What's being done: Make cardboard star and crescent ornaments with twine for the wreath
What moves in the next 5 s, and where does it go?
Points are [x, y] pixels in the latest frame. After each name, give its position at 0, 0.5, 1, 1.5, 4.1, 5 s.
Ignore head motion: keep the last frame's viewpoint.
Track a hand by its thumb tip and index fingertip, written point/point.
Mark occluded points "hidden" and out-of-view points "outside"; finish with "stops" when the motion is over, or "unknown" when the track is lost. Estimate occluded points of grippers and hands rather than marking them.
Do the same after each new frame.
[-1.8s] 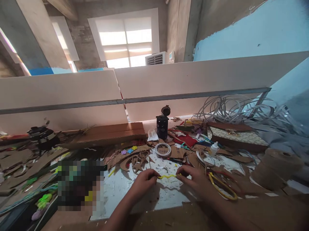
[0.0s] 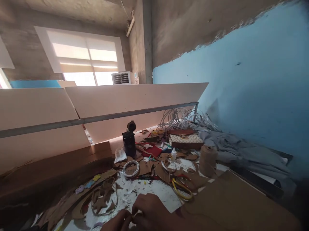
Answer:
thin yellow strip: [132, 214] [132, 208] [128, 210] [123, 213] [119, 222] hidden
large brown cardboard sheet: [64, 169] [64, 169] [64, 169] [64, 169] [64, 169] [56, 178]
right hand: [134, 222]/[132, 215] [145, 199]/[145, 206] [136, 219]/[127, 212] [140, 201]/[142, 206] [136, 199]/[132, 196] [97, 158]/[95, 159]

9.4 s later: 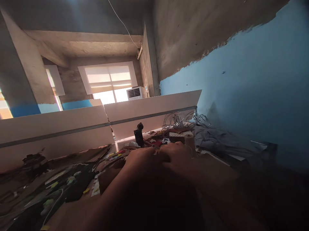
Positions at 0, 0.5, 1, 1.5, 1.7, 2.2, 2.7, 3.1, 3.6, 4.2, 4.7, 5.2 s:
large brown cardboard sheet: [157, 192] [158, 195] [156, 191] [154, 193] [154, 195] [155, 199] [156, 204] [153, 199] [154, 200] [154, 205] [153, 197] [167, 195]
left hand: [155, 156]/[151, 160] [155, 154]/[155, 157] [149, 153]/[150, 156] [150, 152]/[152, 155] [151, 153]/[152, 155] [153, 154]/[154, 156] [157, 153]/[155, 157] [152, 155]/[153, 156] [150, 153]/[151, 155] [153, 151]/[152, 153] [155, 153]/[152, 155] [155, 172]/[151, 180]
right hand: [161, 160]/[161, 159] [167, 159]/[164, 157] [171, 159]/[168, 152] [167, 170]/[167, 170] [170, 171]/[167, 169] [170, 174]/[173, 182] [172, 175]/[176, 185] [173, 170]/[168, 165] [169, 169]/[167, 162] [168, 172]/[166, 175] [171, 174]/[168, 170] [187, 182]/[183, 176]

